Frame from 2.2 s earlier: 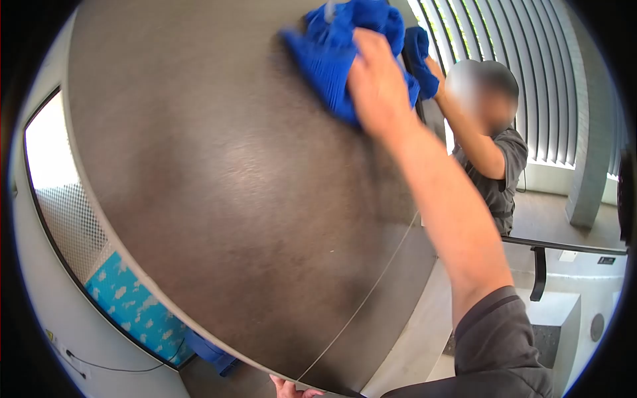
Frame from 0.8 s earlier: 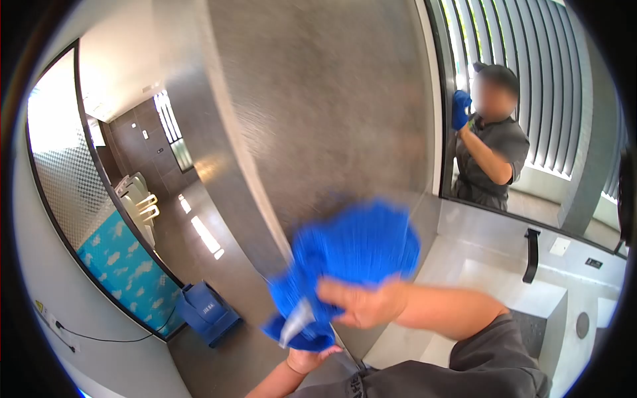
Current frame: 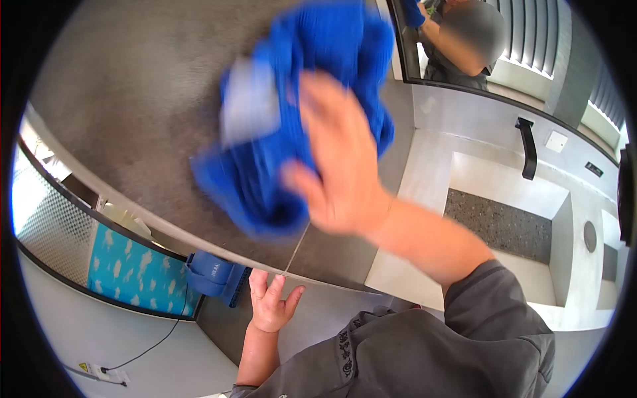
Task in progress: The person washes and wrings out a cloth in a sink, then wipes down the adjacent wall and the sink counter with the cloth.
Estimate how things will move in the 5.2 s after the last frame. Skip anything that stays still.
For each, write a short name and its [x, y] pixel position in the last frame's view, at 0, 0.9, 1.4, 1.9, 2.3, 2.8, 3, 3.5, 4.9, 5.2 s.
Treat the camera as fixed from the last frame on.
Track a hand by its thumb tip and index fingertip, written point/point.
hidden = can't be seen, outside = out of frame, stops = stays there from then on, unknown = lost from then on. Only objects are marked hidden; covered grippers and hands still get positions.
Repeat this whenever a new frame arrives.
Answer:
blue cleaning cloth: [294, 119] [388, 225] [383, 231] [424, 181] [397, 250] [431, 271] [456, 282] [509, 314] hidden hidden
left hand: [300, 289]/[288, 270] [292, 288]/[277, 270] [300, 280]/[290, 263] [310, 317]/[304, 301] [350, 324]/[353, 309] [354, 336]/[359, 323] [379, 332]/[381, 315] [506, 327]/[506, 306] [572, 126]/[568, 115] [588, 122]/[580, 111]
right hand: [284, 180]/[287, 114] [380, 233]/[390, 220] [378, 248]/[384, 228] [428, 178]/[425, 175] [382, 273]/[386, 247] [422, 288]/[421, 271] [461, 282]/[461, 272] [517, 314]/[518, 298] [596, 309]/[601, 299] unknown

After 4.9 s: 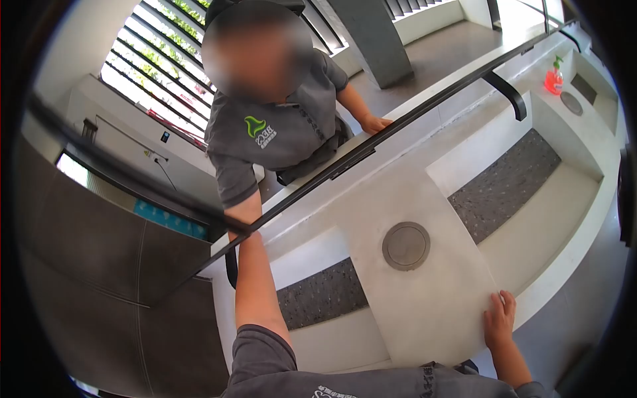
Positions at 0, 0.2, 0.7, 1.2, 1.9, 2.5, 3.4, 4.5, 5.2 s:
blue cleaning cloth: hidden hidden [368, 152] [277, 184] [375, 125] [353, 122] [396, 88] [399, 156] [407, 133]
left hand: [247, 197]/[236, 193] [247, 176]/[235, 176] [367, 175]/[372, 151] [272, 177]/[238, 169] [367, 152]/[380, 129] [347, 132]/[334, 97] [382, 105]/[391, 76] [394, 167]/[401, 157] [379, 137]/[383, 123]
right hand: [490, 316]/[495, 298] [509, 305]/[513, 287] [512, 297]/[513, 285] [510, 297]/[512, 284] [509, 296]/[513, 284] [510, 296]/[512, 283] [511, 291]/[513, 281] [510, 292]/[512, 285] [507, 289]/[508, 283]

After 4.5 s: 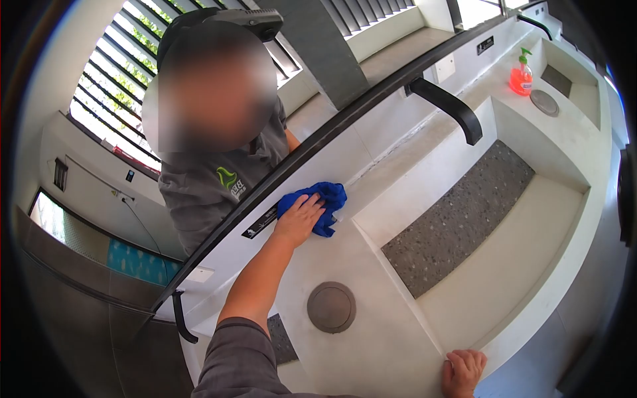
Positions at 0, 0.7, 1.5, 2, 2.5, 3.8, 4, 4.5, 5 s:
blue cleaning cloth: [317, 206] [315, 183] [269, 256] [235, 291] hidden hidden hidden hidden hidden
left hand: [311, 220]/[321, 206] [281, 194]/[286, 176] [256, 266]/[263, 255] [228, 292]/[223, 281] unknown
right hand: [450, 362]/[453, 355] [447, 359]/[448, 352] [444, 363]/[443, 359] [443, 363]/[440, 358] [440, 358]/[442, 353] [438, 360]/[440, 355] stops

